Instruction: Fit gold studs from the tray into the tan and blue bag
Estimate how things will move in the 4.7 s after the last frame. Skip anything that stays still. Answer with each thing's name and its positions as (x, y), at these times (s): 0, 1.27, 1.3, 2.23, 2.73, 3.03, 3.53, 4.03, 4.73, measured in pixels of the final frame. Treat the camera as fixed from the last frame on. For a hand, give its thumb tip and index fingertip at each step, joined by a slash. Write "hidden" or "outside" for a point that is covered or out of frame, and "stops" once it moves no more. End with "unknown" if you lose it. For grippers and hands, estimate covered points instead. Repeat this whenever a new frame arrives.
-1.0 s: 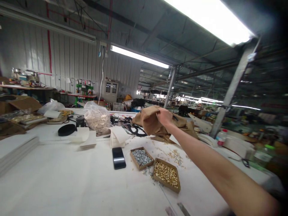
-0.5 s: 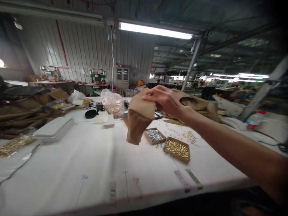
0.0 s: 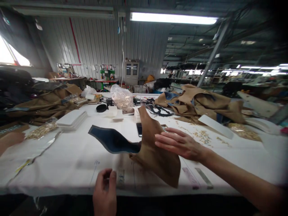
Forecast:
tan and blue bag: (148, 150) (159, 167) (159, 167) (153, 154) (156, 156) (162, 158) (159, 166) (148, 159) (145, 162)
left hand: (116, 165)/(111, 163) (136, 140)/(138, 147) (136, 137)/(136, 147) (129, 141)/(129, 160) (134, 140)/(132, 161) (140, 139)/(139, 160) (148, 140)/(146, 156) (129, 140)/(128, 150) (114, 142)/(118, 142)
right hand: (168, 145)/(157, 144) (159, 162)/(153, 159) (159, 160)/(156, 160) (193, 155)/(176, 146) (176, 155)/(187, 151) unknown

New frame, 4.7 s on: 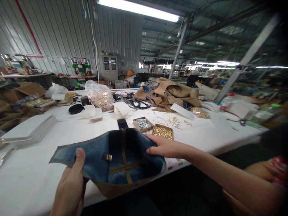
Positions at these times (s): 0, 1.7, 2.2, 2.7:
tan and blue bag: (122, 161) hidden hidden (133, 159)
white stiffener sheet: (122, 107) (121, 106) (122, 99) (116, 95)
right hand: (150, 151)/(138, 137) (125, 111)/(130, 108) (127, 104)/(130, 107) (127, 108)/(125, 104)

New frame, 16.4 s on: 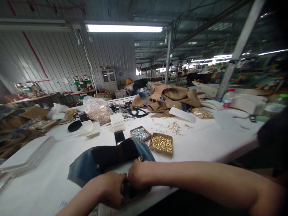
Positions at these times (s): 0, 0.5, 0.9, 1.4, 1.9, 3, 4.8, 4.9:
tan and blue bag: (112, 163) (110, 172) (118, 171) (119, 171) (118, 173) (119, 176) stops
white stiffener sheet: (124, 169) (119, 173) stops
left hand: (121, 207)/(128, 184) outside/(129, 196) outside/(132, 186) (123, 214)/(133, 186) outside/(132, 187) outside/(131, 186) outside/(130, 183) outside/(131, 183)
right hand: (134, 189)/(132, 186) (118, 174)/(113, 167) (135, 134)/(136, 132) (136, 134)/(139, 133) (136, 126)/(137, 127) unknown

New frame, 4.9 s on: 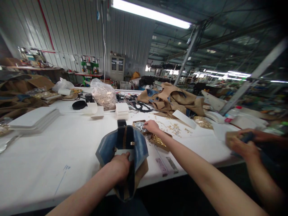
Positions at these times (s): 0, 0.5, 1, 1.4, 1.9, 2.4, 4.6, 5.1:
small metal stud: hidden hidden (146, 124) (136, 113) hidden hidden hidden hidden
left hand: (123, 187)/(132, 164) (121, 188)/(131, 165) (121, 187)/(131, 167) (121, 186)/(131, 167) (119, 188)/(119, 184) (120, 174)/(124, 172) unknown
right hand: (143, 124)/(145, 125) (143, 124)/(146, 126) (144, 124)/(147, 125) (134, 116)/(135, 117) (121, 152)/(118, 149) unknown

